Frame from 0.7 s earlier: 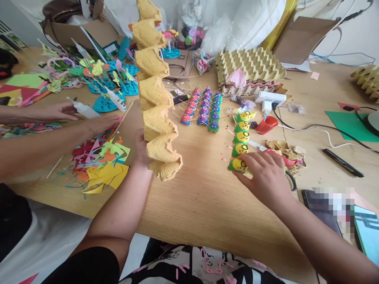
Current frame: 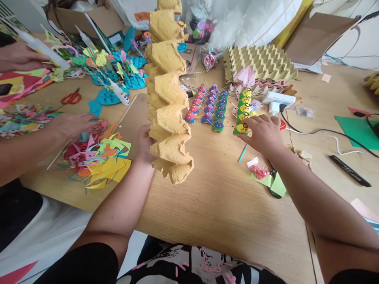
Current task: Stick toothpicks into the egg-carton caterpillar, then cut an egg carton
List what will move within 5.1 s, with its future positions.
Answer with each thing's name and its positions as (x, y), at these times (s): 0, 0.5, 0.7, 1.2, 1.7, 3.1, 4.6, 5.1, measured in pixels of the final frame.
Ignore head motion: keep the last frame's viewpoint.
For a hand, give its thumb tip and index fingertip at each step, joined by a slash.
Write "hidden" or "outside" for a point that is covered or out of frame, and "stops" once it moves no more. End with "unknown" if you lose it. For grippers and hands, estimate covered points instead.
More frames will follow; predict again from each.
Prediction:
yellow egg carton tray: (168, 91) (170, 93) (171, 95) (175, 97) (175, 97) (177, 97) (216, 166) (210, 170)
yellow and green egg-carton caterpillar: (243, 112) (240, 114) (239, 114) (237, 115) (235, 115) (241, 115) stops
right hand: (238, 131)/(242, 124) (235, 132)/(238, 125) (232, 132)/(235, 126) (230, 133)/(233, 127) (229, 131)/(231, 126) (237, 138)/(239, 127) (240, 164)/(237, 151) (243, 161)/(237, 146)

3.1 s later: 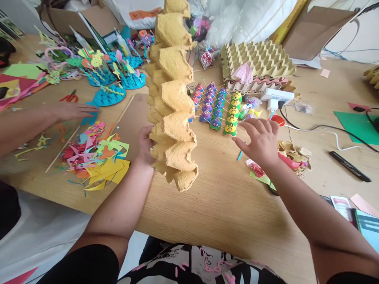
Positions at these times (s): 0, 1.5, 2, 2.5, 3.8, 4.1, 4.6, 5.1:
yellow egg carton tray: (174, 96) (215, 165) (208, 169) hidden (207, 168) stops
red-handled knife: (284, 159) (284, 159) (284, 159) (276, 153) (254, 173) (252, 173) (245, 172) (243, 171)
left hand: (155, 124)/(163, 119) (186, 137)/(178, 114) (186, 141)/(178, 117) unknown
right hand: (236, 136)/(237, 125) (238, 163)/(235, 149) (241, 159)/(235, 144) (274, 154)/(276, 149) (259, 181)/(250, 169) (260, 181)/(245, 169) (254, 178)/(240, 169) (252, 178)/(239, 170)

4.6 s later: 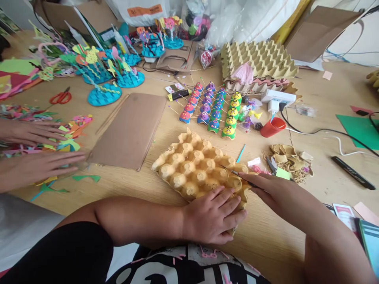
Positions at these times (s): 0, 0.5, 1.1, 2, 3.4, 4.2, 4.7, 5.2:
red-handled knife: (243, 178) (241, 177) (246, 179) (246, 180) (242, 171) (234, 174) stops
right hand: (253, 185)/(238, 175) (250, 184)/(238, 175) (254, 187)/(239, 176) (254, 188)/(240, 177) (246, 178)/(238, 166) (244, 181)/(231, 167) stops

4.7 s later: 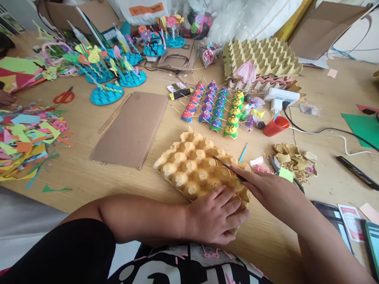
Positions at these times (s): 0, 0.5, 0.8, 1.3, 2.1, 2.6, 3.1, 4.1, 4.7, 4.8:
red-handled knife: (234, 170) (235, 171) (233, 168) (226, 164) (223, 162) (224, 161) (222, 161) (211, 155) (206, 151) (207, 151)
right hand: (246, 180)/(232, 166) (246, 180)/(233, 167) (246, 178)/(233, 166) (236, 172)/(226, 160) (236, 172)/(226, 160) (237, 171)/(227, 158) (234, 171)/(224, 157) (224, 164)/(210, 150) (223, 162)/(208, 149) (224, 163)/(207, 148)

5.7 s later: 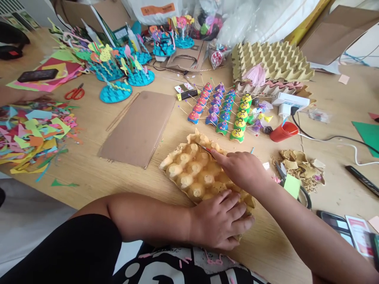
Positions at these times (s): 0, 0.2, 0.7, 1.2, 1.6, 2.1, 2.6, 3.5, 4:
red-handled knife: (212, 153) (215, 155) (216, 156) (232, 165) (229, 164) (230, 164) (227, 164) stops
right hand: (228, 164)/(213, 151) (232, 165)/(214, 151) (233, 166)/(216, 151) (245, 175)/(230, 160) (244, 174)/(229, 159) (238, 174)/(227, 161) (239, 174)/(225, 162) (238, 171)/(226, 161) (237, 171)/(226, 161)

